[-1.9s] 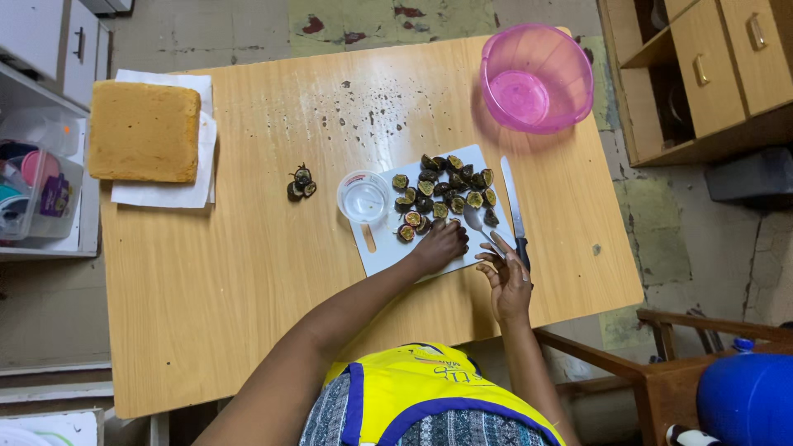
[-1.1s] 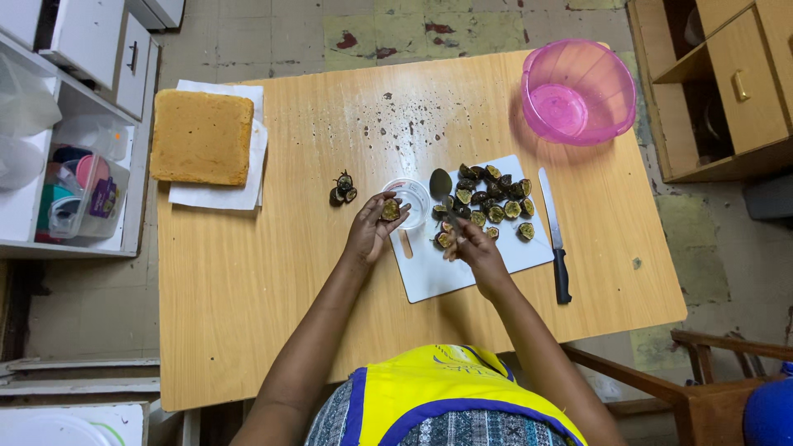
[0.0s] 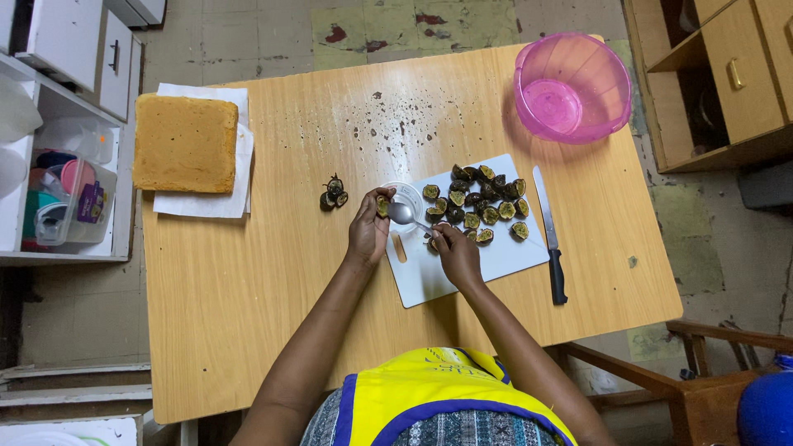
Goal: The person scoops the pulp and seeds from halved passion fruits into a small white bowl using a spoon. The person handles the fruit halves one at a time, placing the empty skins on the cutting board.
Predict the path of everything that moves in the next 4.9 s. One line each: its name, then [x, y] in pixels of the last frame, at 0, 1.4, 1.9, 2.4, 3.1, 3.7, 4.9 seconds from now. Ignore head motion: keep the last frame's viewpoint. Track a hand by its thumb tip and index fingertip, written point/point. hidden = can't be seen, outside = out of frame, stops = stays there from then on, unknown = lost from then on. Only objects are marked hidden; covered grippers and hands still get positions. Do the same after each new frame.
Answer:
metal spoon: [415, 221] [418, 219] [413, 217] [416, 219] [413, 223] [419, 215] [515, 247]
passion fruit half: [383, 207] [386, 209] [385, 206] [386, 209] [383, 208] [389, 207] [326, 229]
left hand: [371, 194]/[384, 188] [378, 199]/[382, 192] [379, 198]/[381, 193] [376, 201]/[380, 196] [375, 196]/[375, 192] [387, 199]/[379, 194] [366, 223]/[369, 212]
right hand: [436, 233]/[431, 229] [440, 227]/[438, 224] [436, 223]/[434, 219] [439, 227]/[436, 224] [435, 232]/[432, 229] [440, 225]/[436, 224] [524, 267]/[504, 268]

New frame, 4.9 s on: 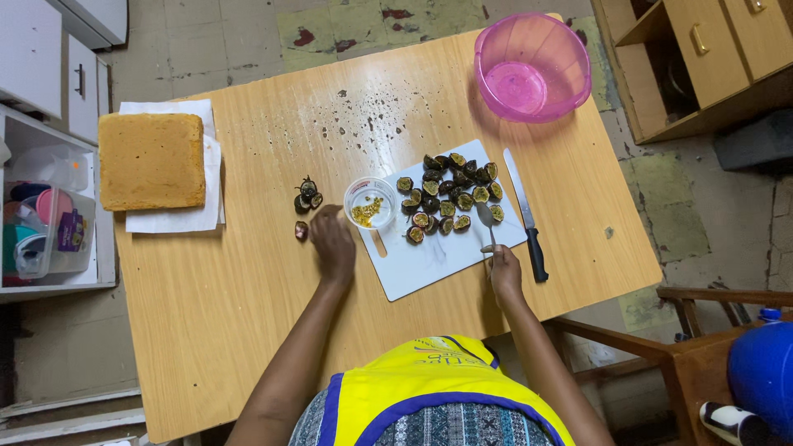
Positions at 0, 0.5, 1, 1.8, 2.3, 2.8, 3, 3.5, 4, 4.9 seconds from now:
metal spoon: [491, 230] [526, 220] [470, 208] [379, 215] [390, 212] [388, 216] [391, 214] [395, 215] [389, 214] [388, 218]
passion fruit half: [496, 213] [456, 211] [415, 210] [346, 211] [360, 201] stops
left hand: [341, 222]/[342, 211] [492, 225]/[506, 212] [426, 215]/[422, 195] [338, 201]/[346, 188] [351, 192]/[360, 180] [356, 197]/[365, 185] stops
right hand: [501, 249]/[482, 252] [535, 238]/[517, 240] [482, 224]/[474, 230] [398, 222]/[395, 219] [409, 220]/[404, 216] [403, 223]/[401, 219] stops

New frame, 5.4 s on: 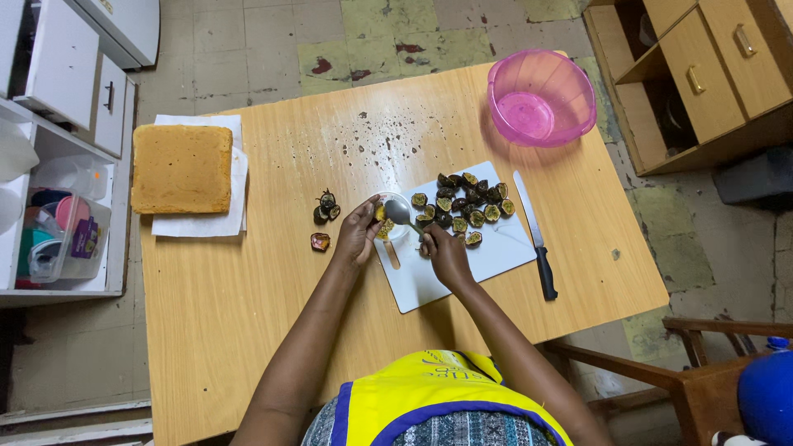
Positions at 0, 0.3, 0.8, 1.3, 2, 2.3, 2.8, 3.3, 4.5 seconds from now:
metal spoon: [410, 224] [409, 227] [413, 224] [411, 222] [487, 237] [505, 249] [514, 249] [409, 235] [408, 226]
passion fruit half: [379, 212] [379, 211] [383, 213] [382, 216] [353, 245] [351, 258] stops
passion fruit half: [473, 238] [473, 238] [473, 238] [473, 238] [473, 238] [473, 238] [427, 232] [380, 226] [379, 216]
left hand: [372, 205]/[377, 195] [371, 204]/[376, 200] [377, 209]/[374, 205] [379, 208]/[374, 203] [363, 251]/[357, 244] [409, 236]/[413, 232] [484, 249]/[484, 243] [373, 212]/[383, 206] [368, 209]/[379, 201]
right hand: [426, 234]/[421, 236] [420, 237]/[417, 243] [424, 236]/[421, 240] [421, 234]/[419, 237] [492, 251]/[480, 254] [510, 264]/[495, 262] [525, 264]/[507, 261] [424, 239]/[418, 239] [422, 228]/[419, 224]

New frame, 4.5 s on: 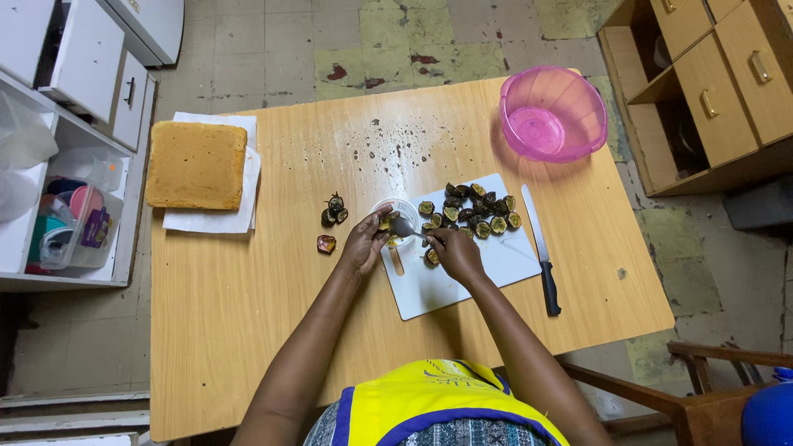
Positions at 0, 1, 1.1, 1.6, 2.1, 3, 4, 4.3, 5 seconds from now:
metal spoon: [416, 233] [420, 231] [415, 236] [419, 228] [438, 247] [523, 268] [415, 244] [401, 247] [410, 229]
passion fruit half: [388, 222] [386, 220] [386, 219] [389, 220] [372, 229] [356, 240] hidden hidden hidden
passion fruit half: [513, 219] [513, 219] [513, 219] [513, 219] [513, 219] hidden [380, 236] [370, 233] [383, 211]
left hand: [378, 214]/[389, 207] [376, 214]/[385, 207] [377, 212]/[384, 206] [384, 211]/[387, 208] [387, 231]/[385, 219] [501, 235]/[518, 220] [367, 221]/[386, 216] [359, 222]/[370, 218] [374, 201]/[385, 193]
right hand: [430, 236]/[427, 232] [433, 235]/[429, 233] [426, 241]/[423, 240] [432, 236]/[428, 241] [450, 256]/[448, 255] [524, 284]/[518, 280] [430, 249]/[426, 248] [413, 251]/[410, 255] [424, 236]/[419, 238]

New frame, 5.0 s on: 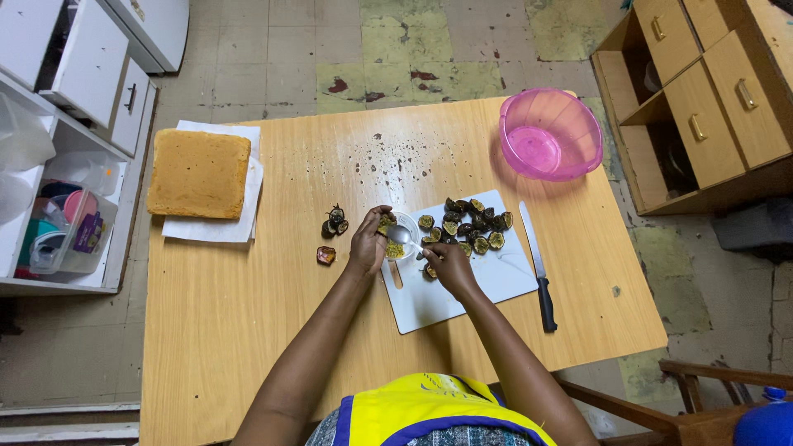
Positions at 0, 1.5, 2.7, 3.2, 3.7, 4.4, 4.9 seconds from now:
metal spoon: [413, 243] [416, 248] [424, 240] [418, 242] [414, 244] [450, 258] [489, 276]
passion fruit half: [385, 224] [386, 222] [390, 229] [388, 230] [384, 231] [353, 243] [340, 278]
left hand: [376, 214]/[388, 206] [370, 212]/[384, 200] [391, 228]/[382, 220] [394, 231]/[385, 220] [393, 232]/[383, 220] [371, 246]/[356, 232] [380, 241]/[382, 228]
right hand: [426, 250]/[420, 252] [427, 255]/[423, 256] [435, 249]/[431, 251] [428, 252]/[425, 251] [423, 252]/[422, 254] [459, 271]/[454, 273] [491, 293]/[486, 284]

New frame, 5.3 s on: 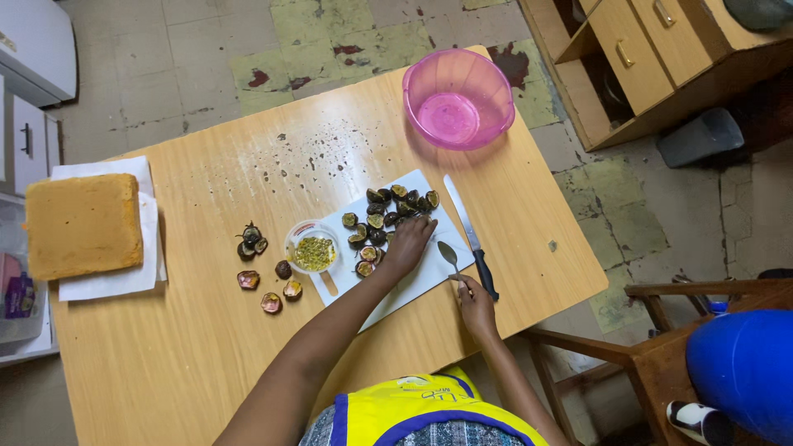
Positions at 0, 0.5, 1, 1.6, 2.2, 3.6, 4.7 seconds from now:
metal spoon: [455, 266] [452, 249] [340, 265] [321, 263] [322, 254] [316, 257] [326, 254]
passion fruit half: [386, 233] [343, 245] [299, 257] [290, 247] [293, 248] stops
left hand: [425, 239]/[435, 223] [433, 245]/[428, 235] [280, 254]/[292, 243] [275, 241]/[284, 234] [281, 243]/[286, 236] [284, 238]/[297, 224] [289, 242]/[300, 230]
right hand: [462, 285]/[452, 279] [460, 265]/[447, 260] [353, 272]/[351, 275] [333, 267]/[332, 274] [338, 259]/[334, 262] [329, 259]/[328, 259] [343, 256]/[341, 253]

